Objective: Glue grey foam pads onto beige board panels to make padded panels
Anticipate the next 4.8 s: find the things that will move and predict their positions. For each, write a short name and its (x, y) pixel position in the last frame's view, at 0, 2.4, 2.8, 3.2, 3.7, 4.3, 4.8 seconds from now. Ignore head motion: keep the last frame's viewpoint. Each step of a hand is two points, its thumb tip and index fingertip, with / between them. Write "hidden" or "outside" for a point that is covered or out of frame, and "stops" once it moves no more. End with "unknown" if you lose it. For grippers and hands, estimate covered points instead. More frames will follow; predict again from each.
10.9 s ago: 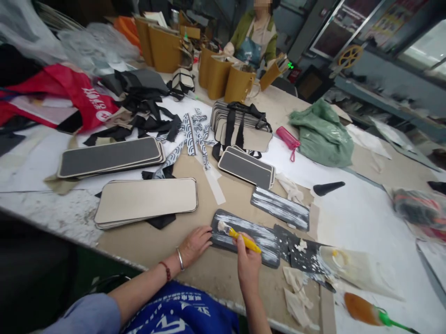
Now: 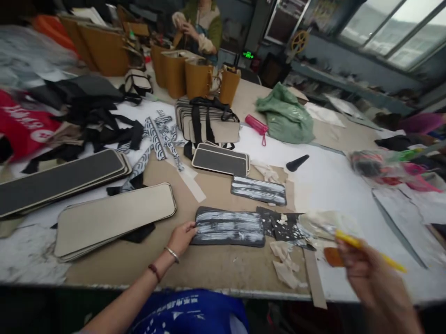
grey foam pad: (228, 227) (186, 149) (174, 157) stops
yellow-handled glue brush: (362, 247) (263, 219) (243, 219) (218, 218) (279, 227) (218, 240) (280, 251)
left hand: (199, 228)/(200, 229) (156, 154)/(158, 152) (157, 213)/(157, 204) (198, 243)/(203, 235) (197, 242)/(202, 236) (191, 230)/(199, 226) (196, 244)/(200, 235)
right hand: (364, 242)/(355, 240) (265, 195)/(265, 189) unknown

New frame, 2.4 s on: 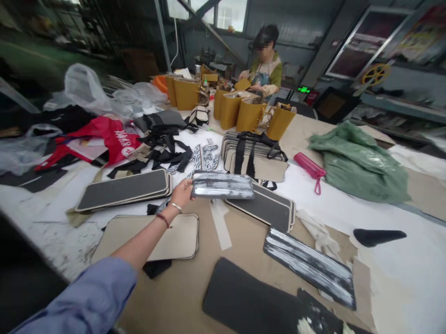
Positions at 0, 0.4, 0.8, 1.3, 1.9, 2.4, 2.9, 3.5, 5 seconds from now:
grey foam pad: (222, 186) (209, 189) stops
yellow-handled glue brush: (310, 329) (276, 314) (241, 298) outside outside outside outside outside (242, 333)
left hand: (194, 187)/(196, 184) (174, 259)/(178, 246) (207, 321)/(216, 310) (207, 317)/(214, 309) (203, 296)/(213, 293) (204, 320)/(212, 307) (205, 318)/(212, 308) (202, 298)/(211, 286) (208, 288)/(207, 294)

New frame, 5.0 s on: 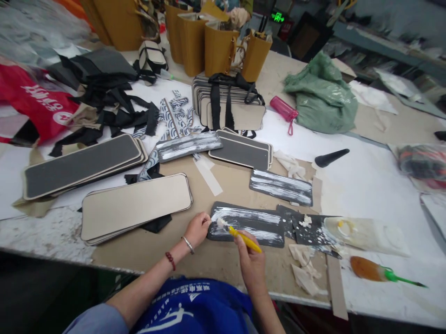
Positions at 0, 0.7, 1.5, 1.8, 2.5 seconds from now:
yellow-handled glue brush: (240, 236) (287, 248) (267, 250) (282, 233) (304, 261)
right hand: (240, 240)/(238, 234) (290, 248)/(285, 240) (268, 253)/(263, 243) (281, 234)/(277, 230) (306, 263)/(301, 256)

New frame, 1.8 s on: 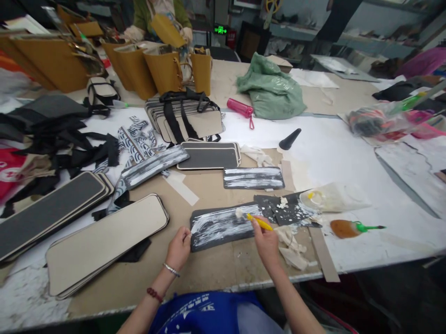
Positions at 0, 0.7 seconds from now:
yellow-handled glue brush: (255, 220) (280, 240)
right hand: (254, 221)/(252, 218) (280, 240)/(279, 236)

